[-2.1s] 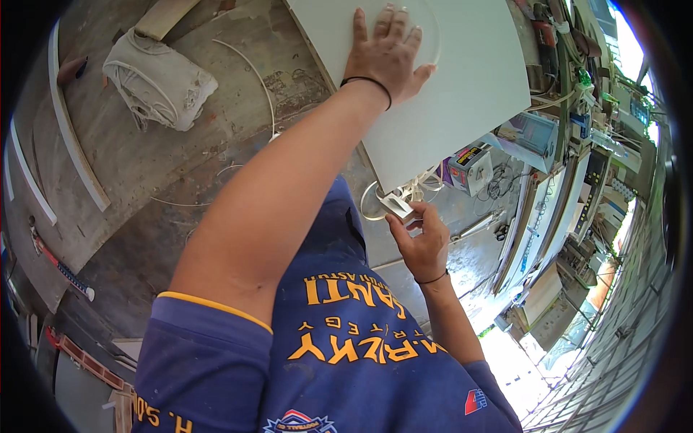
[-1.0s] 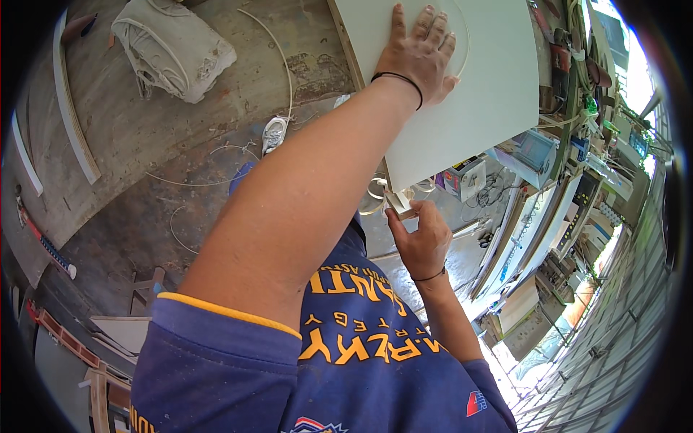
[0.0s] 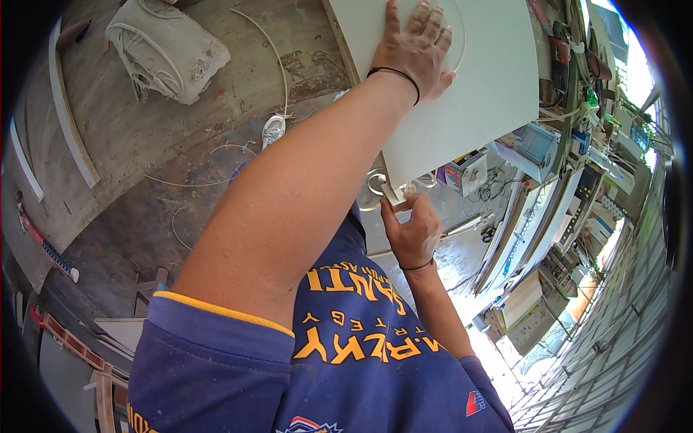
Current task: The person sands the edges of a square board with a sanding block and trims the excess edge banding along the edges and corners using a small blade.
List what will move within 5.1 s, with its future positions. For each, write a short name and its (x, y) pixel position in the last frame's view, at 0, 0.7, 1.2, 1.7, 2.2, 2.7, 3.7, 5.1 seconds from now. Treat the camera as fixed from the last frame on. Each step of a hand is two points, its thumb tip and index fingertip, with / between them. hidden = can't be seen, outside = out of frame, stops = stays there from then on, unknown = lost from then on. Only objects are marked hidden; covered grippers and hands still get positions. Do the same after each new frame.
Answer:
small white sanding block: (394, 196) (392, 194) (392, 193) (388, 191) (369, 222) (312, 42) outside outside
thin curled edge banding strip: (466, 36) (466, 36) (466, 36) (466, 36) (466, 36) (466, 36) (386, 49) hidden
small metal blade: hidden hidden hidden hidden hidden hidden (496, 8) (484, 127)
right hand: (386, 202)/(405, 198) (385, 198)/(404, 195) (383, 197)/(403, 194) (377, 192)/(396, 189) (373, 227)/(383, 207) (350, 65)/(378, 28) (501, 16)/(500, 14) (483, 131)/(486, 129)

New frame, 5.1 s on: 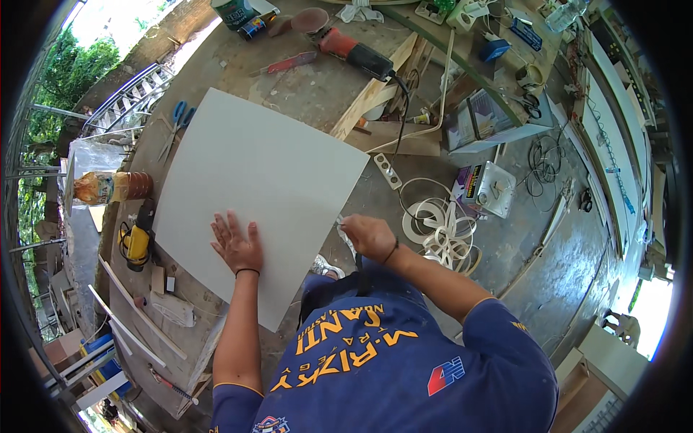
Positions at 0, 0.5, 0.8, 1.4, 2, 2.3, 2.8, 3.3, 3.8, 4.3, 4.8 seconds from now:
small metal blade: (340, 224) (389, 133) (340, 212) (370, 156) (364, 174) (382, 144) (385, 136) (349, 183) (354, 182) (375, 149) (340, 209)
right hand: (343, 228)/(346, 222) (383, 154)/(385, 154) (350, 212)/(354, 209) (374, 175)/(372, 171) (374, 177)/(373, 176) (379, 157)/(382, 154) (388, 152)/(386, 148) (364, 183)/(365, 181) (364, 185)/(367, 185) (381, 150)/(386, 148) (350, 214)/(351, 209)

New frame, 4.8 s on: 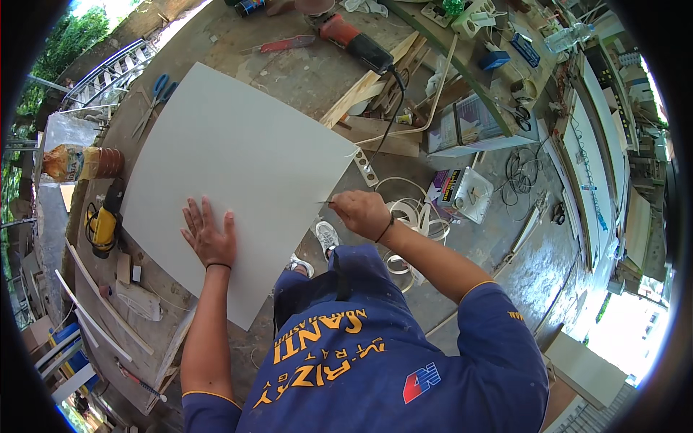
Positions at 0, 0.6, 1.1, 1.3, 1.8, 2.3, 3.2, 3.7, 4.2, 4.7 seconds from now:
small metal blade: (323, 202) (350, 152) (362, 143) (364, 144) (354, 151) (337, 172) (345, 156) (396, 176) (416, 227) (385, 180)
right hand: (333, 209)/(334, 203) (364, 160)/(366, 159) (374, 144)/(379, 148) (368, 153)/(372, 154) (361, 163)/(362, 161) (350, 173)/(353, 172) (357, 168)/(360, 168) (399, 183)/(403, 186) (420, 234)/(415, 229) (387, 180)/(385, 179)

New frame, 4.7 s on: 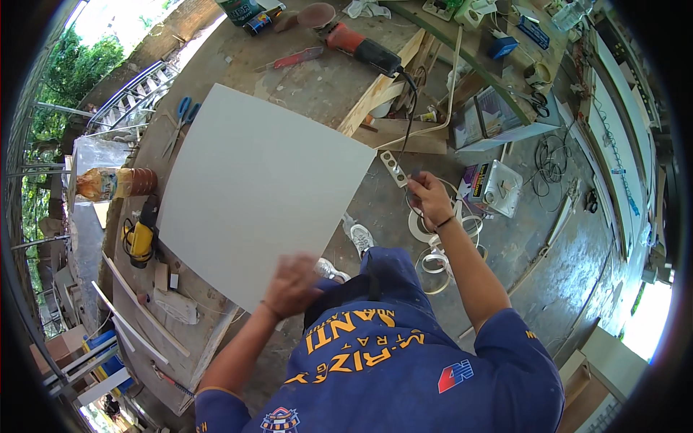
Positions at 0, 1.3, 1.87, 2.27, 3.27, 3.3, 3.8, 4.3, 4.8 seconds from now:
small metal blade: (407, 181) (294, 310) (383, 154) (314, 254) (325, 236) (317, 254) (303, 281) (333, 239) (274, 328)
left hand: (315, 289)/(319, 267) (246, 242)/(227, 222) (243, 245)/(226, 224) unknown
right hand: (409, 181)/(407, 180) (305, 319)/(300, 315) (393, 153)/(389, 139) (331, 259)/(318, 252) (349, 227)/(335, 221) (339, 246)/(325, 241) (325, 276)/(309, 271) (347, 234)/(332, 229) (286, 334)/(274, 329)

